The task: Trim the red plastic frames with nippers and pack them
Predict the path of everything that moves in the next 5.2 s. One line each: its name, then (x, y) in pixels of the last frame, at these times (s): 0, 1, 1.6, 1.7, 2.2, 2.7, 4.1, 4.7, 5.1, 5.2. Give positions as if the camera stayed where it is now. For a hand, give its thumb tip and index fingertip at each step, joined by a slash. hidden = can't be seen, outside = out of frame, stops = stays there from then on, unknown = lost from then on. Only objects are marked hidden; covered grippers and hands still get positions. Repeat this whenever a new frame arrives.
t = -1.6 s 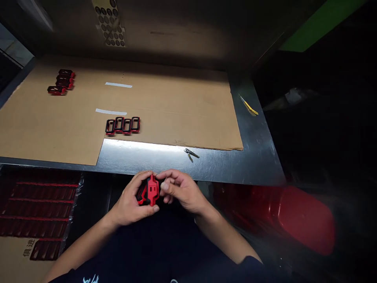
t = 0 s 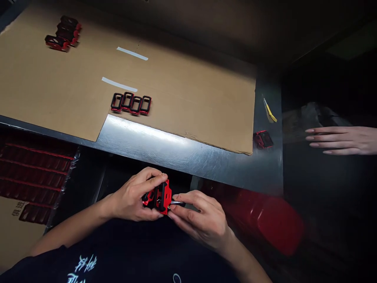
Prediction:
small metal nippers: (178, 204) (179, 206) (173, 209) (172, 209) (193, 157) (193, 148) stops
red and black plastic frame: (165, 197) (165, 198) (163, 198) (162, 198) (147, 188) (149, 187) (154, 182) (161, 177) (162, 189) (149, 188)
red and black plastic frame: (150, 197) (151, 199) (148, 200) (148, 199) (135, 191) (137, 190) (142, 185) (139, 186) (146, 183) (136, 184)
left hand: (161, 209)/(170, 175) (162, 211)/(173, 178) (161, 221)/(170, 177) (161, 220)/(169, 177) (150, 207)/(144, 173) (152, 203)/(148, 173) (159, 200)/(152, 173) (151, 195)/(151, 177) (147, 187)/(152, 174) (144, 196)/(149, 179)
right hand: (173, 212)/(170, 209) (174, 215)/(172, 213) (172, 217)/(170, 216) (172, 217)/(170, 218) (189, 158)/(192, 158) (185, 164)/(183, 163) (156, 203)/(155, 190) (170, 185)/(164, 174) (161, 187)/(152, 177) (150, 188)/(140, 180)

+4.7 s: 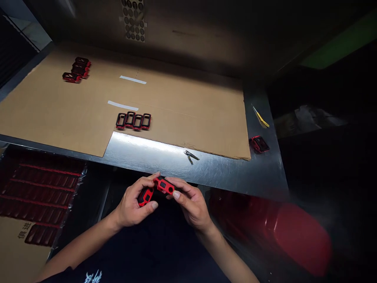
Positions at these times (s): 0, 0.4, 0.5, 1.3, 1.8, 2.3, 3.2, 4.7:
red and black plastic frame: (165, 186) (166, 198) (154, 198) (19, 241) (26, 230) stops
red and black plastic frame: (145, 197) (151, 193) (141, 195) (131, 189) (124, 185) (175, 184) (166, 196) (166, 199)
left hand: (157, 204)/(156, 187) (152, 197)/(156, 185) (149, 206)/(154, 190) (23, 225)/(22, 227) (121, 185)/(126, 180) (178, 199)/(177, 167) (156, 206)/(168, 179) (166, 214)/(155, 172)
right hand: (174, 193)/(168, 183) (165, 196)/(156, 187) (155, 197)/(146, 190) (136, 179)/(134, 173) (134, 202)/(134, 192) (176, 198)/(176, 198) (172, 204)/(165, 190) (171, 196)/(159, 190)

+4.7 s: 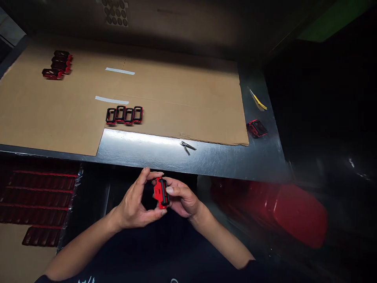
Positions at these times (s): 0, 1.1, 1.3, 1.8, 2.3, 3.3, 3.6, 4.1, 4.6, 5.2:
small metal nippers: (187, 146) (187, 146) (187, 146) (187, 146) (187, 146) (174, 208) (171, 207) stops
red and black plastic frame: (161, 193) (151, 191) (152, 193) (150, 193) (150, 191) (158, 203) stops
left hand: (163, 208)/(148, 167) (154, 215)/(152, 177) (157, 213)/(145, 180) (158, 212)/(144, 183) (154, 212)/(144, 179) (161, 218)/(161, 185) (161, 218)/(159, 184) (162, 217)/(158, 183) (161, 222)/(158, 183) (161, 225)/(160, 183)
right hand: (167, 189)/(155, 184) (166, 191)/(159, 188) (166, 196)/(160, 189) (159, 196)/(153, 192) (164, 184)/(160, 180) (171, 217)/(168, 215) (169, 217)/(166, 215) stops

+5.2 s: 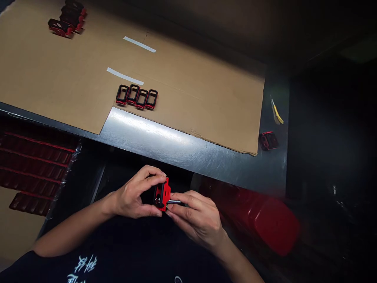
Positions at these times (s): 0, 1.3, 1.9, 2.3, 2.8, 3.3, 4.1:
small metal nippers: (174, 202) (189, 145) (190, 141) stops
red and black plastic frame: (163, 193) (148, 183) (155, 186) (155, 184) (157, 182) (161, 178) (161, 178)
left hand: (162, 218)/(168, 177) (150, 206)/(146, 170) (157, 205)/(155, 167) (157, 205)/(156, 167) (157, 199)/(157, 164) (157, 197)/(156, 163) (155, 186)/(157, 172)
right hand: (170, 211)/(168, 208) (189, 150)/(189, 150) (169, 184)/(162, 177) (162, 198)/(154, 188) (168, 189)/(157, 183) (167, 187)/(163, 180) (168, 182)/(169, 167)

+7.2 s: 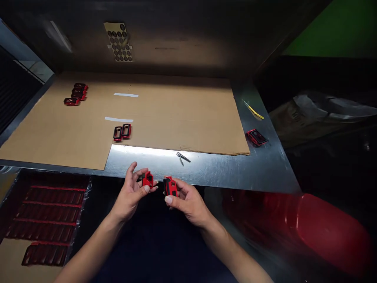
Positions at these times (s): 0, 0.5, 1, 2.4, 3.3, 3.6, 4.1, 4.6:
red and black plastic frame: (170, 187) (167, 200) (162, 203) (164, 201) (162, 203) (162, 201) (163, 194) (161, 196)
red and black plastic frame: (147, 181) (154, 196) (150, 197) (151, 203) (149, 205) (149, 204) (152, 199) (149, 199)
left hand: (150, 184)/(139, 164) (164, 198)/(163, 190) (160, 198)/(160, 188) (163, 213)/(161, 186) (160, 213)/(162, 187) (158, 210)/(162, 188) (166, 210)/(161, 181) (158, 203)/(159, 179)
right hand: (164, 198)/(162, 177) (164, 226)/(163, 186) (174, 198)/(167, 197) (170, 191)/(168, 203) (168, 195)/(167, 204) (167, 198)/(166, 203) (166, 204)/(160, 203) (170, 200)/(164, 190)

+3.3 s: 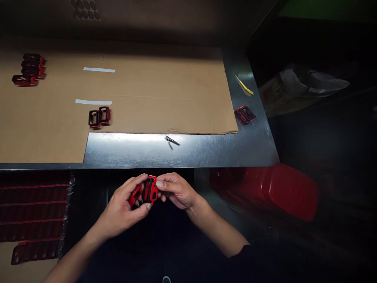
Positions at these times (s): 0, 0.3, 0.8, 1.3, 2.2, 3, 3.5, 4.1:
red and black plastic frame: (151, 190) (151, 189) (149, 182) (147, 184) (151, 192) (153, 191) (150, 192) (143, 190)
left hand: (149, 201)/(149, 175) (146, 198)/(149, 176) (155, 198)/(148, 168) (146, 191)/(144, 168) (146, 199)/(151, 176) (146, 197)/(135, 195) (155, 207)/(129, 169) (144, 199)/(143, 173)
right hand: (155, 183)/(156, 191) (154, 187)/(154, 191) (154, 192)/(147, 192) (157, 188)/(151, 179) (153, 193)/(156, 195) (155, 196)/(149, 184) (155, 189)/(148, 187) (164, 161)/(172, 148)

